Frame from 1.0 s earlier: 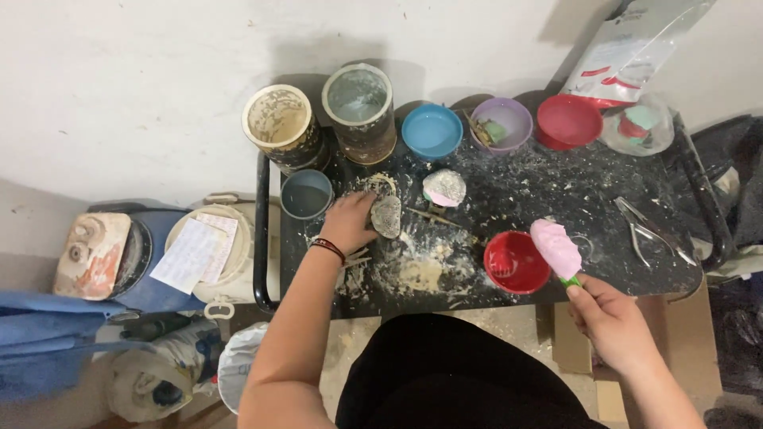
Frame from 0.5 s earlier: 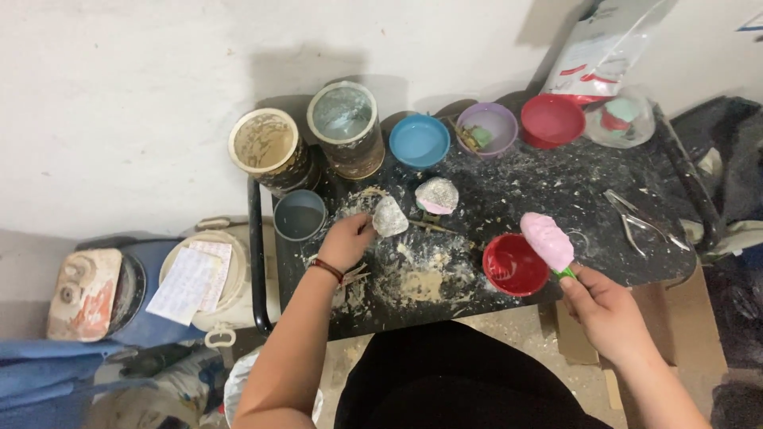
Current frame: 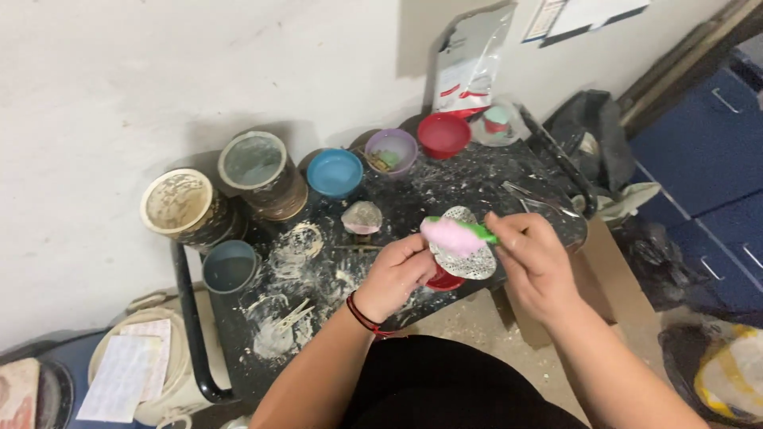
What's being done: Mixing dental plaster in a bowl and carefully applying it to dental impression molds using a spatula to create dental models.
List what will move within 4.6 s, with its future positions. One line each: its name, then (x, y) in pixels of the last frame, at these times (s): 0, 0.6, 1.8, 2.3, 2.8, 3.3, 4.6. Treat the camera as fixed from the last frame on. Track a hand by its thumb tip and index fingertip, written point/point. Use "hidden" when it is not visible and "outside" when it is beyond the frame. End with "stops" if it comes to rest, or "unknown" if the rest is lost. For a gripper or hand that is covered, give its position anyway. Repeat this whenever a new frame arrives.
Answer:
green plastic spatula: (475, 231) (508, 242) (487, 251) (492, 257) (483, 237) (485, 272) (441, 261)
perforated metal impression tray: (463, 248) (463, 244) (451, 239) (444, 241) (461, 257) (450, 258) (300, 281)
left hand: (433, 256)/(434, 271) (442, 258)/(453, 258) (423, 249)/(433, 258) (419, 254)/(429, 255) (436, 270)/(448, 268) (426, 270)/(434, 269) (281, 287)/(291, 313)
right hand: (502, 245)/(490, 218) (532, 263)/(524, 237) (526, 271)/(507, 249) (523, 276)/(509, 255) (493, 271)/(494, 240) (501, 281)/(484, 289) (371, 153)/(365, 147)

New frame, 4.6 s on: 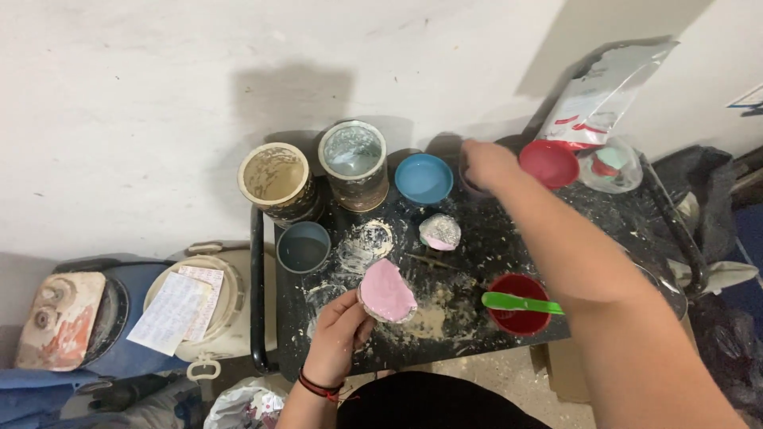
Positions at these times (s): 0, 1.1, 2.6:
perforated metal impression tray: (387, 292) (396, 285) (546, 273)
green and yellow dental model: hidden (485, 143) (618, 296)
left hand: (367, 294)/(371, 322) (378, 288)/(386, 305) (521, 254)/(511, 274)
right hand: (474, 170)/(467, 162) (500, 145)/(500, 131) (565, 300)/(593, 262)

